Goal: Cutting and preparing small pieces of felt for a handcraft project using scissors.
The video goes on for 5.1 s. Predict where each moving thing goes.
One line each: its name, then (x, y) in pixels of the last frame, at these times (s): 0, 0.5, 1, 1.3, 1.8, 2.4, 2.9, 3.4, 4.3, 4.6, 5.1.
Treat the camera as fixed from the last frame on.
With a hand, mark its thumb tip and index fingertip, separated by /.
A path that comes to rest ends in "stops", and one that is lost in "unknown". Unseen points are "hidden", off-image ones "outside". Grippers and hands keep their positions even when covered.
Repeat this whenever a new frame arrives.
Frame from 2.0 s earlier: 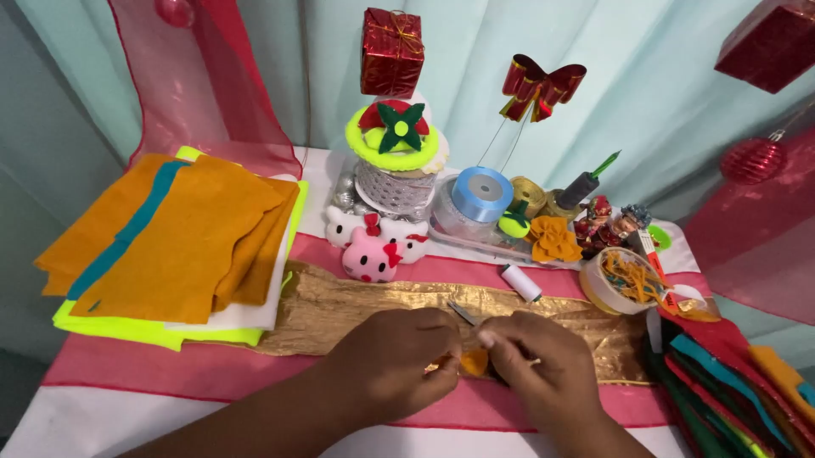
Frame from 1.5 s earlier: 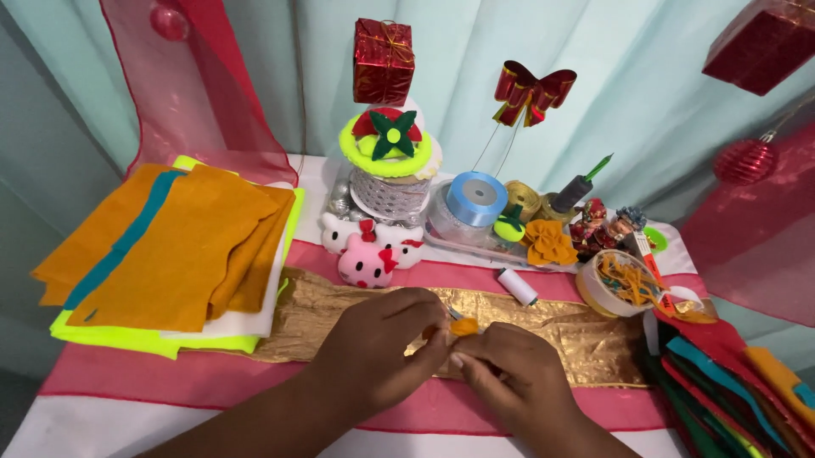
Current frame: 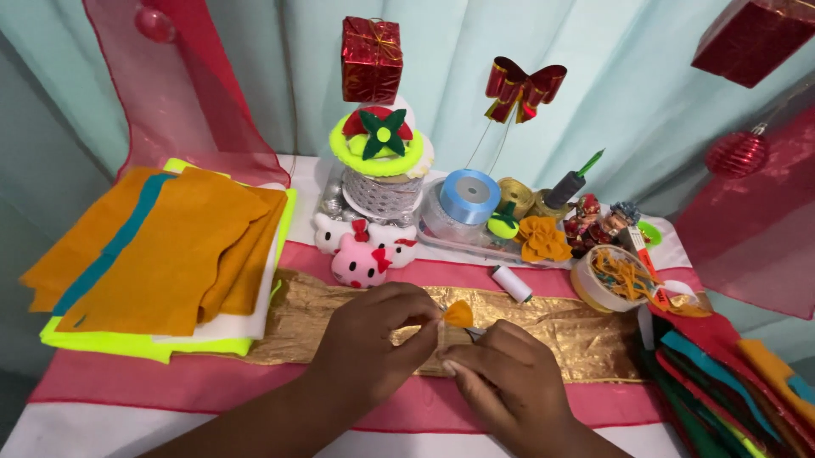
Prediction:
small orange felt bow with thread: (456, 314) (467, 338) (456, 354) (461, 325) (458, 318) (446, 313) (452, 317) (444, 306) (447, 318) (438, 312) (438, 305)
left hand: (435, 322)/(437, 326) (448, 342)/(446, 347) (448, 357)/(450, 355) (444, 335)/(438, 339) (444, 325)/(439, 329) (435, 319)/(435, 317) (439, 325)/(438, 325) (431, 316)/(430, 318) (431, 327)/(429, 333) (421, 317)/(424, 319) (420, 309)/(422, 312)
right hand: (456, 367)/(443, 355) (480, 319)/(467, 329) (474, 354)/(465, 345) (469, 365)/(453, 354) (476, 333)/(466, 334) (466, 334)/(462, 336) (480, 328)/(482, 336) (463, 341)/(461, 350) (435, 366)/(433, 361) (450, 359)/(446, 352) (461, 349)/(447, 340)

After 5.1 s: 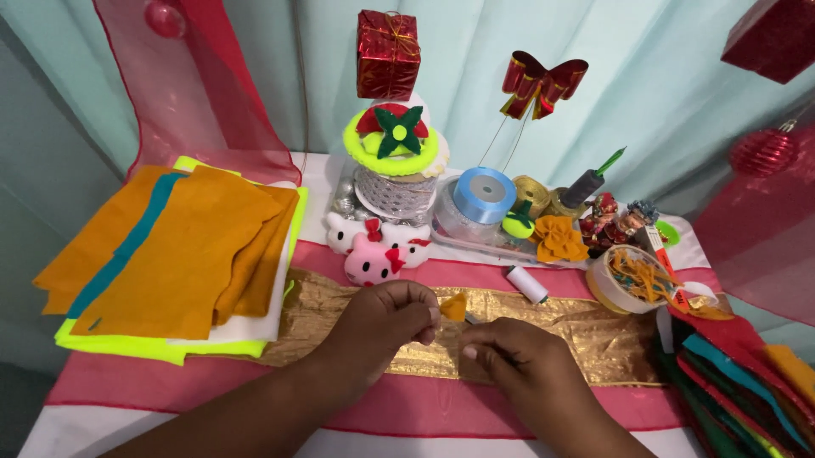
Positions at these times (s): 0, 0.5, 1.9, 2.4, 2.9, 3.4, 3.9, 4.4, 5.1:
small orange felt bow with thread: (452, 308) (461, 328) (472, 328) (487, 382) (483, 375) (495, 388) (463, 314) (460, 321) (492, 391)
left hand: (433, 312)/(436, 315) (442, 344)/(442, 340) (459, 344)/(452, 347) (471, 380)/(467, 380) (459, 374)/(463, 376) (470, 392)/(471, 392) (450, 325)/(450, 325) (443, 336)/(439, 341) (469, 394)/(473, 383)
right hand: (475, 352)/(460, 343) (474, 364)/(458, 360) (483, 359)/(463, 360) (507, 338)/(492, 326) (508, 365)/(483, 358) (494, 330)/(480, 331) (470, 356)/(458, 355) (476, 359)/(460, 359) (493, 329)/(483, 338)

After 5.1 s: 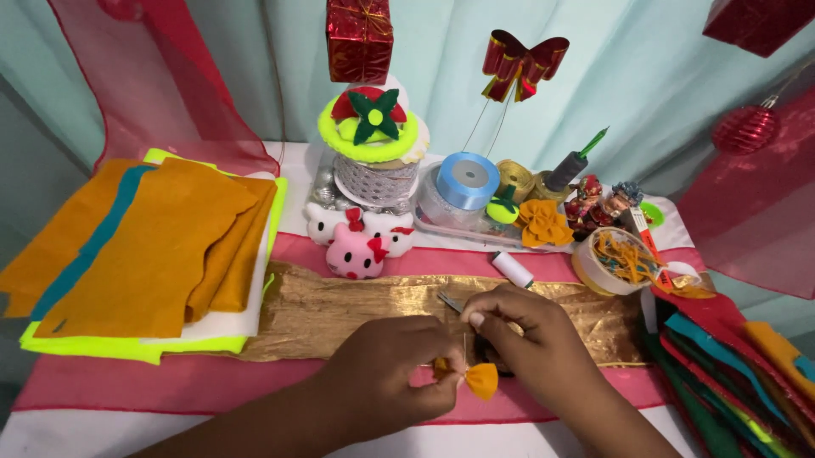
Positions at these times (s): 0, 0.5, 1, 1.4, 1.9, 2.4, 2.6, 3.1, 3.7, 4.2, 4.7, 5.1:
small orange felt bow with thread: (474, 378) (446, 305) (445, 305) (449, 311) (465, 355) (467, 363) (466, 366) (460, 350) (467, 329) (458, 348) (449, 360) (449, 363)
left hand: (450, 381)/(454, 370) (427, 312)/(428, 313) (429, 312)/(430, 323) (431, 317)/(432, 323) (446, 352)/(456, 347) (452, 351)/(460, 347) (453, 357)/(457, 355) (445, 325)/(446, 320) (449, 338)/(449, 318) (446, 336)/(458, 330) (448, 339)/(453, 338) (450, 339)/(449, 341)
right hand: (476, 315)/(466, 325) (444, 334)/(437, 327) (449, 333)/(446, 337) (447, 331)/(441, 334) (461, 322)/(461, 329) (459, 332)/(462, 333) (457, 333)/(459, 337) (457, 334)/(459, 340) (473, 316)/(477, 322) (459, 325)/(460, 330) (448, 340)/(443, 339) (445, 335)/(448, 346)

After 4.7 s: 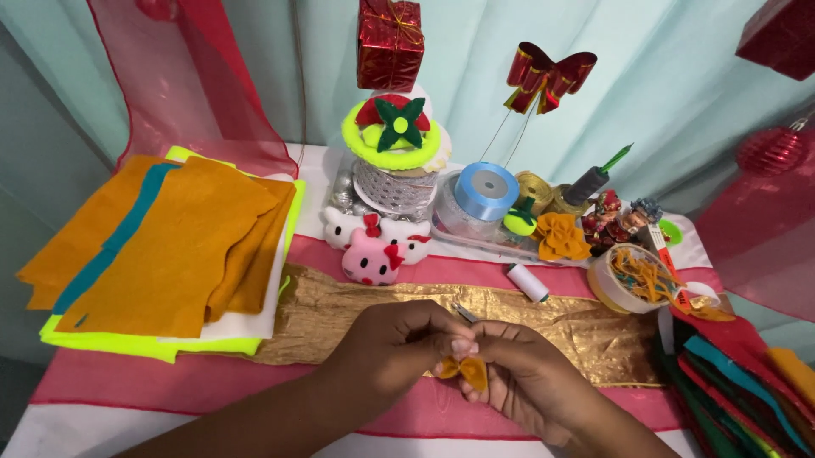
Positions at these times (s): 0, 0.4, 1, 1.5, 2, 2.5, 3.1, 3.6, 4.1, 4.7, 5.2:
small orange felt bow with thread: (465, 370) (465, 373) (454, 377) (451, 386) (454, 396) (450, 365) (453, 370) (451, 370) (453, 367) stops
left hand: (468, 349)/(471, 348) (468, 349)/(466, 351) (461, 347)/(465, 322) (465, 363)/(468, 357) (469, 375)/(473, 374) (456, 337)/(465, 333) (459, 345)/(472, 325) (461, 344)/(466, 344) (457, 337)/(459, 335) stops
right hand: (463, 349)/(458, 348) (461, 345)/(463, 355) (466, 349)/(473, 362) (476, 342)/(483, 361) (485, 354)/(492, 361) (498, 337)/(490, 331) (470, 345)/(462, 345) (463, 349)/(461, 348) (477, 342)/(470, 338) (469, 355)/(466, 348) (475, 336)/(470, 339)

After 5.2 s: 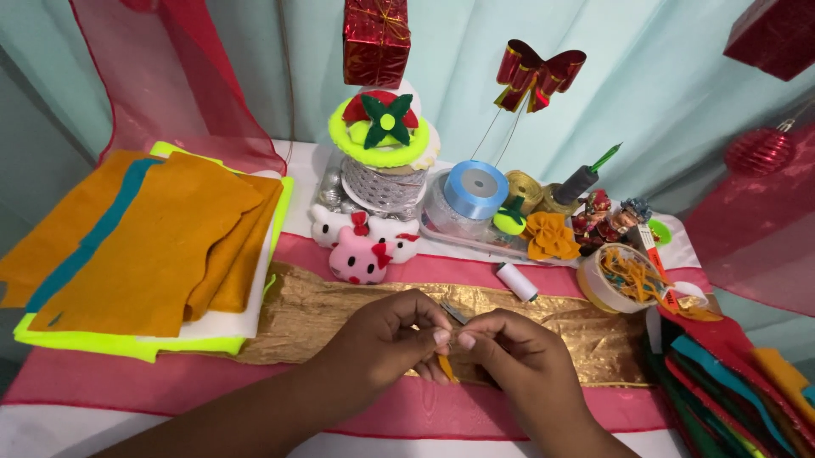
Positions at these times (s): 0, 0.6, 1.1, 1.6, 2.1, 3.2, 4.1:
small orange felt bow with thread: (444, 366) (443, 365) (444, 364) (446, 363) (459, 358) (462, 370) (467, 380)
left hand: (448, 335)/(446, 335) (443, 331)/(441, 333) (442, 334)/(448, 341) (449, 338)/(452, 338) (447, 381)/(468, 317) (441, 358)/(481, 341) (461, 357)/(468, 352)
right hand: (464, 339)/(460, 341) (461, 351)/(442, 346) (455, 351)/(446, 345) (451, 343)/(448, 348) (472, 339)/(464, 338) (477, 354)/(473, 342) (480, 364)/(475, 355)

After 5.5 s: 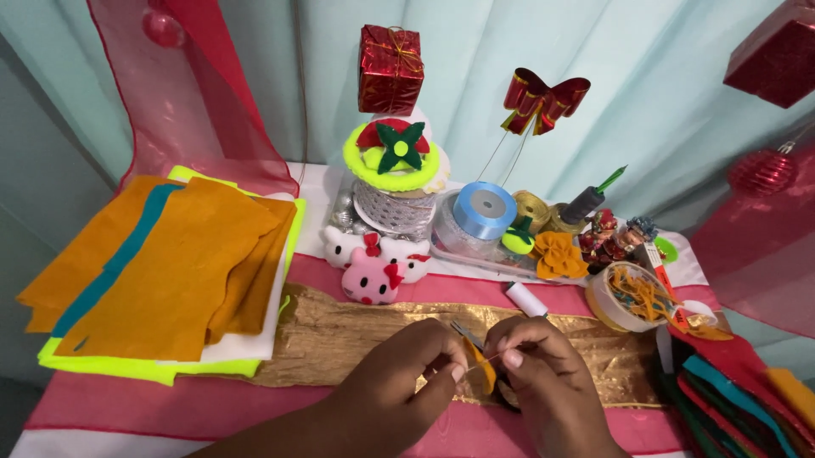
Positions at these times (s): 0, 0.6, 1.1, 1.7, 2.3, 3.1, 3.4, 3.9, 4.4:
small orange felt bow with thread: (484, 368) (484, 370) (485, 372) (467, 360) (457, 339) (456, 333) (454, 347) (462, 381) (465, 374)
left hand: (455, 369)/(455, 375) (454, 393)/(454, 391) (474, 400)/(478, 398) (459, 356)/(455, 359) (449, 346)/(436, 339) (451, 349)/(450, 325) (463, 369)/(481, 321) (470, 366)/(481, 357) (460, 374)/(464, 350)
right hand: (505, 354)/(504, 353) (508, 349)/(507, 354) (501, 359)/(496, 355) (493, 364)/(507, 301) (466, 378)/(470, 357) (477, 360)/(466, 348) (476, 359)/(464, 357) (481, 361)/(473, 360) (472, 346)/(459, 340)

